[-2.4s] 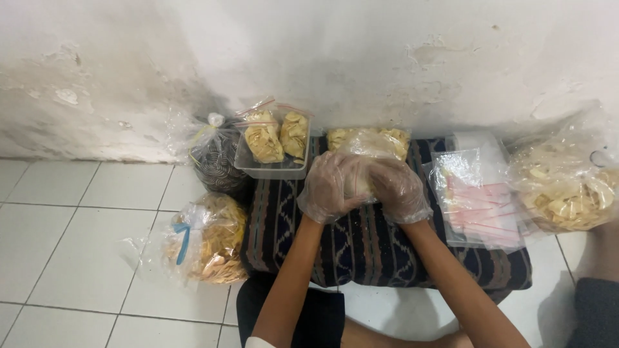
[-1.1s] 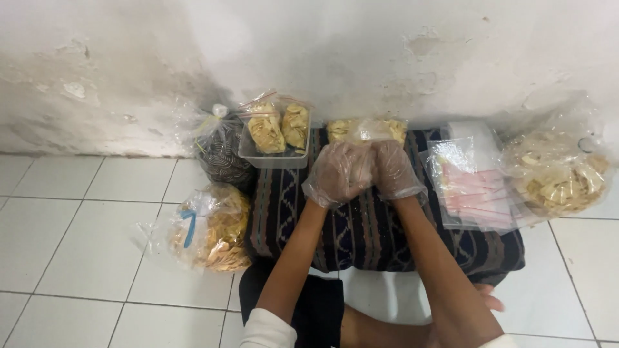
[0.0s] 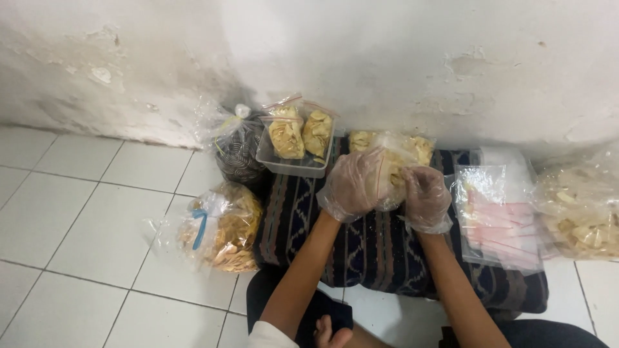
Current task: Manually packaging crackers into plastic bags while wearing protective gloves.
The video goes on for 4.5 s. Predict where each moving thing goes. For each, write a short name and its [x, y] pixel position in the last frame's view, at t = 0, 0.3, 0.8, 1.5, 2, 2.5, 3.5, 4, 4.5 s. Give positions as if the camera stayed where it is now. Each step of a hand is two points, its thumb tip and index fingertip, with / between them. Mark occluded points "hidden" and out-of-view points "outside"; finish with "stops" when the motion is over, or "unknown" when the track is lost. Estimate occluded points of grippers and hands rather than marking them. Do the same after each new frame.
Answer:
left hand: [391, 193]/[380, 158] [384, 176]/[379, 170] [397, 200]/[392, 153] [393, 191]/[392, 157] [390, 201]/[396, 165] [382, 188]/[388, 158] [385, 205]/[385, 172] [396, 202]/[391, 173] [392, 196]/[397, 173]
right hand: [400, 171]/[409, 170] [400, 178]/[413, 174] [399, 181]/[402, 181] [390, 185]/[394, 177] [396, 182]/[406, 192] [391, 188]/[398, 192] [413, 181]/[412, 182] [402, 185]/[404, 183] [404, 184]/[406, 188]

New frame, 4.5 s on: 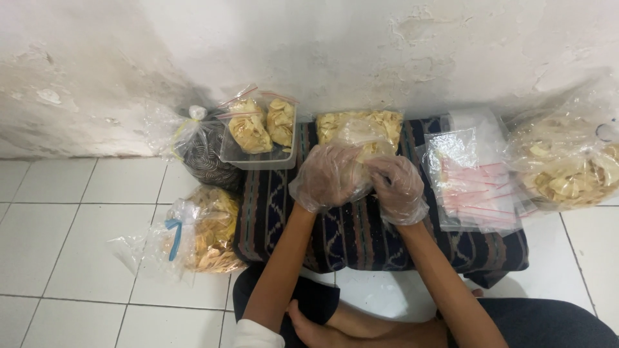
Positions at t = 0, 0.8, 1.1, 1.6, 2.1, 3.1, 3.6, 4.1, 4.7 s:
left hand: [358, 176]/[359, 152] [360, 178]/[355, 160] [355, 175]/[357, 155] [361, 180]/[352, 158] [359, 177]/[358, 157] [360, 181]/[353, 152] [356, 174]/[340, 139] [351, 166]/[331, 151] [358, 172]/[341, 154]
right hand: [369, 162]/[371, 166] [371, 164]/[376, 172] [376, 163]/[370, 177] [389, 153]/[397, 151] [373, 162]/[374, 165] [385, 157]/[388, 164] [362, 176]/[361, 170] [362, 172]/[371, 145] [366, 176]/[366, 165]

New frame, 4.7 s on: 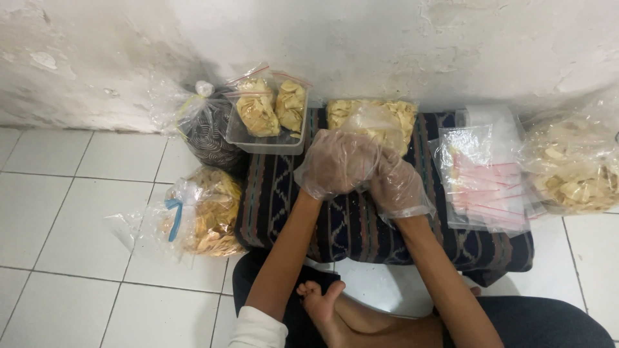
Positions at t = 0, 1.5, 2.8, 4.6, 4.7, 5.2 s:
left hand: [372, 161]/[355, 142] [380, 170]/[364, 144] [378, 172]/[372, 143] [355, 172]/[348, 132] [353, 173]/[346, 131] [381, 194]/[373, 132]
right hand: [376, 166]/[378, 154] [376, 161]/[375, 160] [385, 159]/[390, 141] [404, 161]/[399, 149] [394, 170]/[376, 157] [375, 177]/[364, 160]

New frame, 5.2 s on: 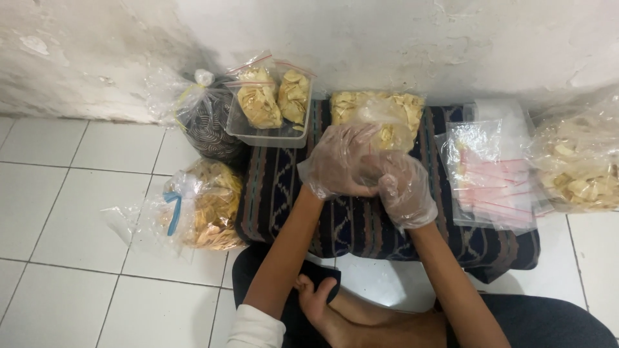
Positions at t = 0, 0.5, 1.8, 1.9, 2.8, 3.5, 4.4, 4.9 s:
left hand: [387, 190]/[380, 126] [382, 174]/[374, 127] [380, 168]/[375, 138] [381, 164]/[376, 134] [382, 164]/[368, 138] [376, 150]/[375, 137] [383, 153]/[375, 136] [378, 145]/[370, 140]
right hand: [381, 173]/[369, 155] [411, 161]/[396, 131] [377, 163]/[379, 150] [375, 162]/[379, 147] [393, 151]/[387, 151] [382, 159]/[383, 154] [389, 157]/[380, 161] [375, 164]/[375, 166]

